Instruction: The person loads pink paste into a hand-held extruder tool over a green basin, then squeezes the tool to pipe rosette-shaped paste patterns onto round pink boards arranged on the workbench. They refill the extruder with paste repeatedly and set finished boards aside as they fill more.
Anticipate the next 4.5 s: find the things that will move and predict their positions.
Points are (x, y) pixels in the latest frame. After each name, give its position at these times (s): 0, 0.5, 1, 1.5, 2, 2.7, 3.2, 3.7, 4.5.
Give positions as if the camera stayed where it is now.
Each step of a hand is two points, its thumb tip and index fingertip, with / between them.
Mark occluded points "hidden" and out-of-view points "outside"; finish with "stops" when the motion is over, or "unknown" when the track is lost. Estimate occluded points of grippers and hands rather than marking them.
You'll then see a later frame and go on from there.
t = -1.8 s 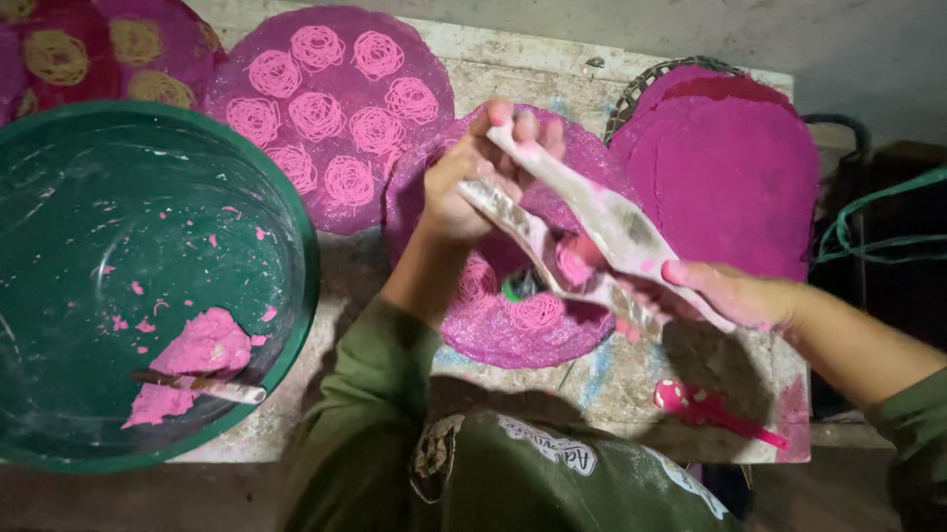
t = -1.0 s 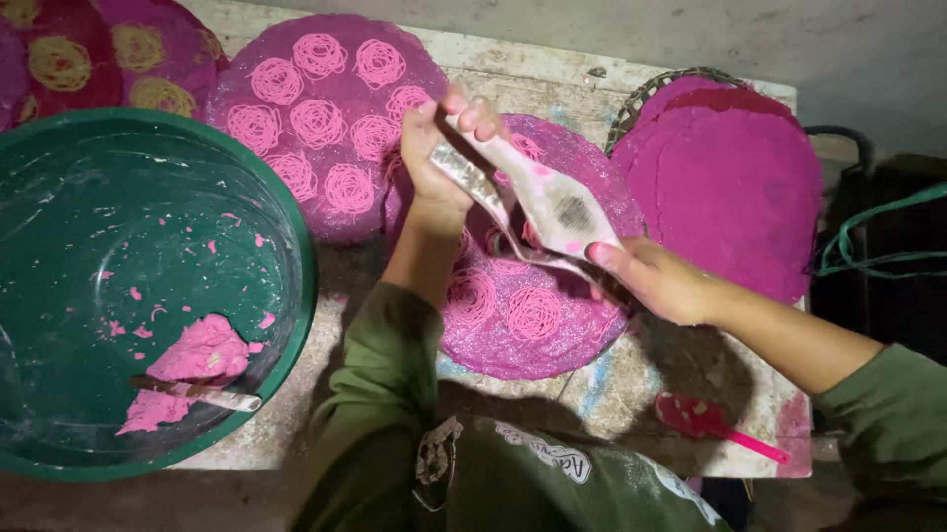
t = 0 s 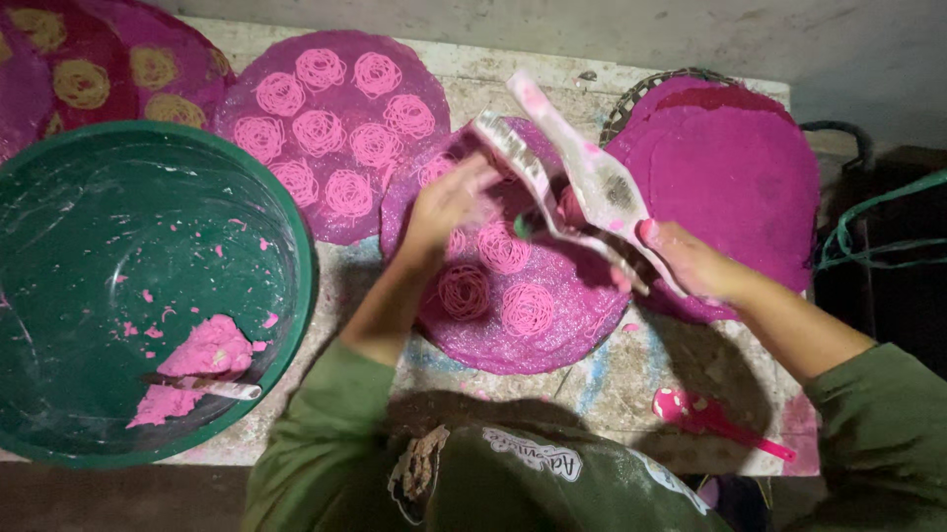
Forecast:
hand-held paste extruder press: (589, 197) (566, 161) (563, 158) (586, 144) (616, 180) (607, 231) (613, 217) (637, 200) (690, 215)
left hand: (473, 173)/(484, 156) (451, 62)/(478, 79) (452, 62)/(480, 75) (503, 73)/(533, 91) (498, 141)/(520, 111) (496, 141)/(519, 170) (502, 124)/(527, 149) (539, 183)/(556, 194) (550, 196)/(547, 193)
right hand: (645, 226)/(609, 270) (613, 186)/(627, 223) (616, 176)/(621, 226) (634, 168)/(638, 209) (675, 213)/(649, 260) (653, 254)/(668, 284) (661, 243)/(665, 246) (673, 241)/(666, 241) (731, 272)/(692, 275)

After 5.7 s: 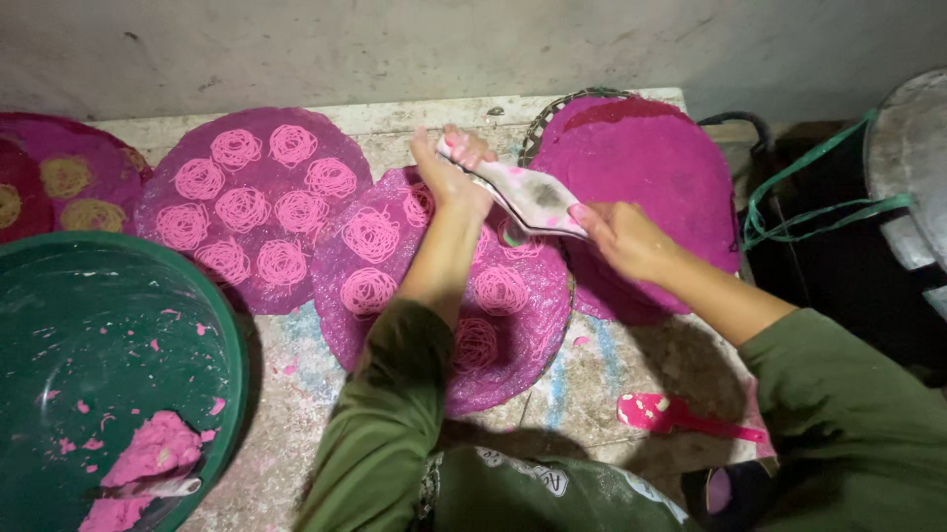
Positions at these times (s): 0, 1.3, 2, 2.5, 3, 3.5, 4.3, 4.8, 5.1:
hand-held paste extruder press: (533, 199) (655, 334) (622, 379) (649, 389) (636, 389) stops
round pink sheet with pink rosettes: (442, 288) (442, 288) (437, 255) (435, 256) (434, 259) (446, 275) (431, 307) (436, 375) (441, 370)
round woven bamboo tray: hidden hidden (442, 273) (439, 273) (429, 279) (440, 295) (427, 327) (430, 395) (436, 389)
left hand: (420, 130)/(449, 148) (352, 273)/(357, 248) (355, 349)/(337, 318) (360, 346)/(351, 319) (353, 334)/(347, 311) (364, 339)/(357, 323) (317, 411)/(307, 371) (312, 437)/(304, 396) (311, 388)/(296, 356)
right hand: (581, 208)/(584, 220) (677, 366)/(687, 359) (620, 347)/(629, 327) (552, 331)/(547, 332) (528, 315)/(497, 293) (507, 328)/(472, 305) (534, 406)/(529, 383) (557, 403)/(573, 389) (552, 401)/(577, 398)

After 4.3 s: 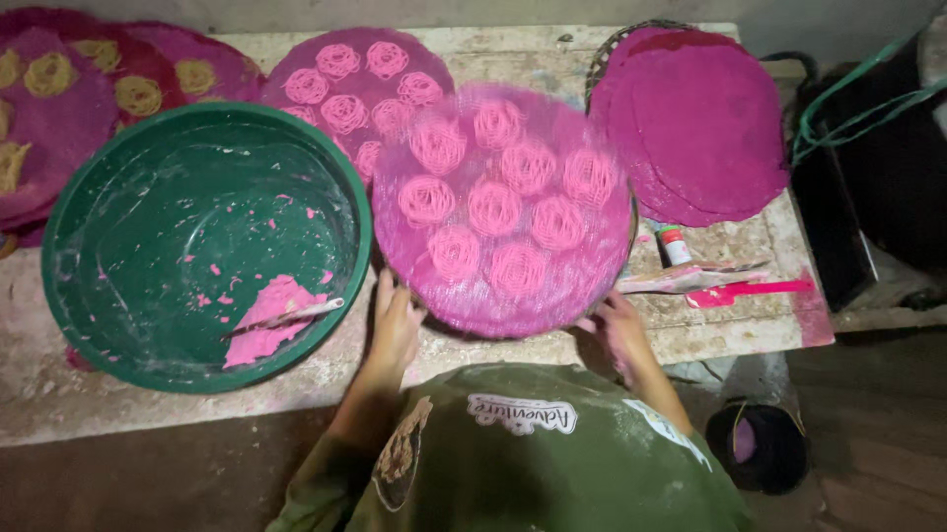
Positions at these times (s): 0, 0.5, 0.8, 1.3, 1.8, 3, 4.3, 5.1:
round pink sheet with pink rosettes: (503, 211) (509, 267) (513, 262) (531, 260) (531, 261) (530, 260) (458, 89) (458, 89)
round woven bamboo tray: (505, 220) (510, 274) stops
plain round pink sheet: (704, 130) (704, 130) (704, 130) (704, 130) (704, 130) (704, 130) (704, 124) (521, 223)
left hand: (410, 285)/(399, 255) (402, 313)/(394, 280) (402, 270)/(390, 241) (415, 258)/(406, 236) (430, 235)/(418, 219) (447, 220)/(447, 204) (395, 85)/(384, 61) (406, 307)/(390, 293)
right hand: (593, 302)/(587, 286) (622, 284)/(636, 274) (614, 290)/(636, 288) (640, 276)/(650, 278) (632, 267)/(640, 269) (641, 238)/(641, 237) (629, 142)/(667, 115) (507, 309)/(503, 295)

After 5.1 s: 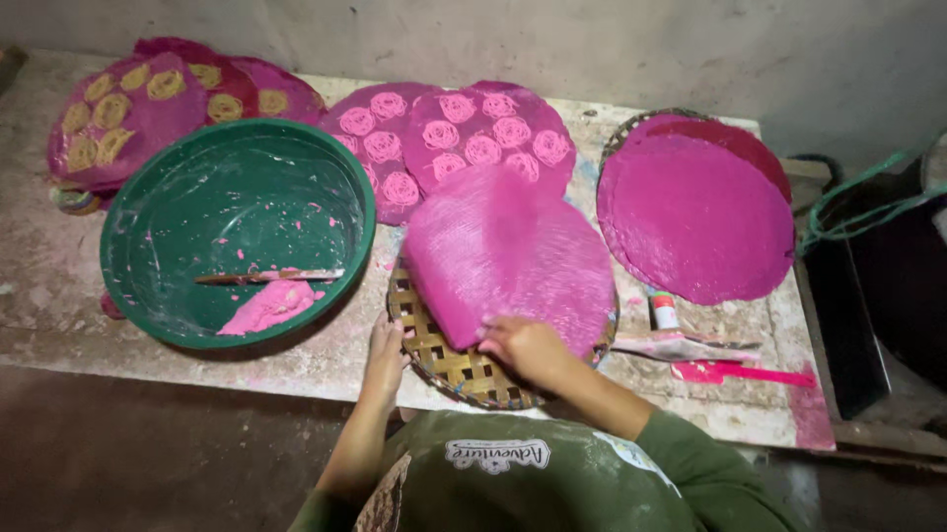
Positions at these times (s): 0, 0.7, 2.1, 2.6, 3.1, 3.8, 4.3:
hand-held paste extruder press: (675, 343) (675, 343) (364, 211) outside (11, 274) outside (61, 245)
round woven bamboo tray: (500, 310) (505, 307) (357, 248) stops
plain round pink sheet: (507, 263) (494, 306) (352, 255) stops
left hand: (397, 327)/(388, 314) (398, 334)/(370, 307) (197, 291)/(157, 214) (137, 322)/(188, 280) (128, 306)/(166, 298) (202, 300)/(226, 284) (179, 305)/(172, 286)
right hand: (484, 344)/(485, 330) (649, 357)/(639, 352) (431, 251)/(444, 204) (210, 330)/(212, 287) (277, 259)/(255, 236) (137, 231)/(93, 210) (306, 319)/(294, 309)

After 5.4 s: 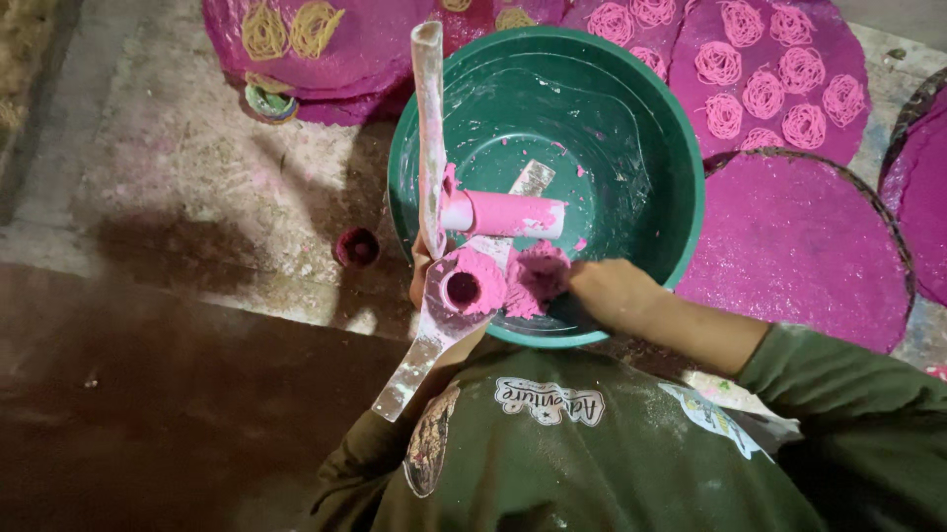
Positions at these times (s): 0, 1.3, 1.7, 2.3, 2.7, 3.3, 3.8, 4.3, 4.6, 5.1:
hand-held paste extruder press: (459, 259) (481, 219) (486, 213) (466, 185) (484, 198) (474, 187) (434, 123) (382, 95) (580, 210) (788, 441)
paste-smeared knife: (584, 276) (658, 241) (645, 240) (680, 178) (606, 220) (619, 205) (539, 201) (546, 255) (567, 215) (567, 215)
left hand: (498, 292)/(461, 240) (502, 244)/(505, 211) (506, 230)/(507, 195) (485, 214)/(473, 128) (499, 217)/(490, 142) (495, 210)/(472, 130) (466, 161)/(402, 62) (418, 138)/(390, 103) (557, 282)/(569, 267) (760, 408)/(750, 374)
right hand: (585, 292)/(580, 290) (635, 249)/(631, 229) (612, 247)/(594, 234) (657, 221)/(647, 194) (558, 237)/(555, 222) (583, 238)/(565, 217) (558, 221)/(535, 177) (555, 274)/(533, 256) (760, 283)/(749, 160) (902, 507)/(932, 491)

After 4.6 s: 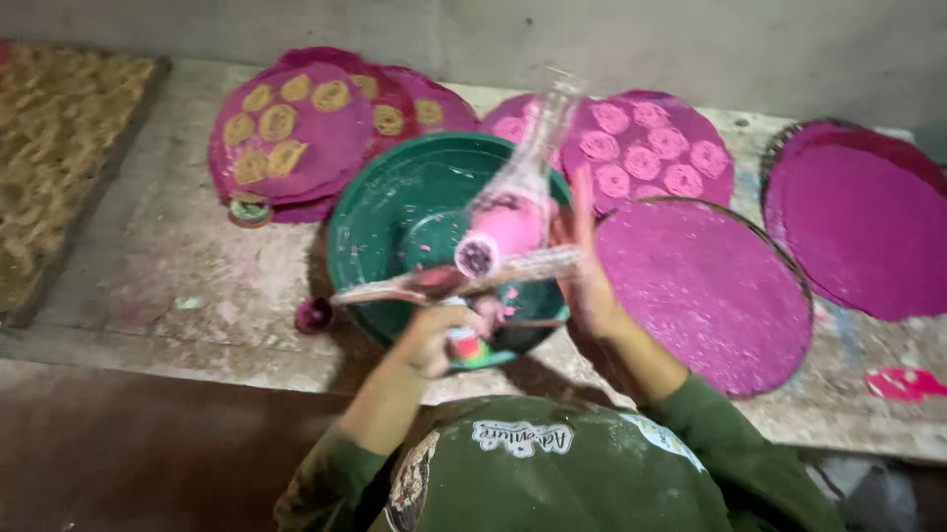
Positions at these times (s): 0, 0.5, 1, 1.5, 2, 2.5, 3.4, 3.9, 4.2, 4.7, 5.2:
hand-held paste extruder press: (485, 259) (665, 414) (752, 377) (939, 377) (886, 367) (821, 351) (743, 315) (743, 304) (745, 304) (740, 297) (708, 259)
round woven bamboo tray: (698, 293) (698, 293) (698, 293) (681, 292) (730, 292) stops
plain round pink sheet: (695, 297) (695, 297) (695, 297) (676, 294) (726, 293) stops
left hand: (475, 321)/(488, 309) (660, 403)/(649, 376) (709, 390)/(697, 337) (618, 337)/(607, 326) (643, 338)/(599, 299) (727, 260)/(751, 245) (642, 221)/(663, 231) (636, 231)/(689, 250) (644, 282)/(653, 298) (627, 213)/(683, 202) (602, 207)/(624, 211)
right hand: (584, 271)/(568, 191) (745, 442)/(742, 411) (831, 472)/(751, 403) (906, 446)/(882, 390) (913, 446)/(835, 395) (903, 383)/(799, 412) (801, 348)/(791, 400) (808, 340)/(780, 359) (804, 338)/(781, 363) (793, 306)/(756, 337) (760, 273)/(757, 303)

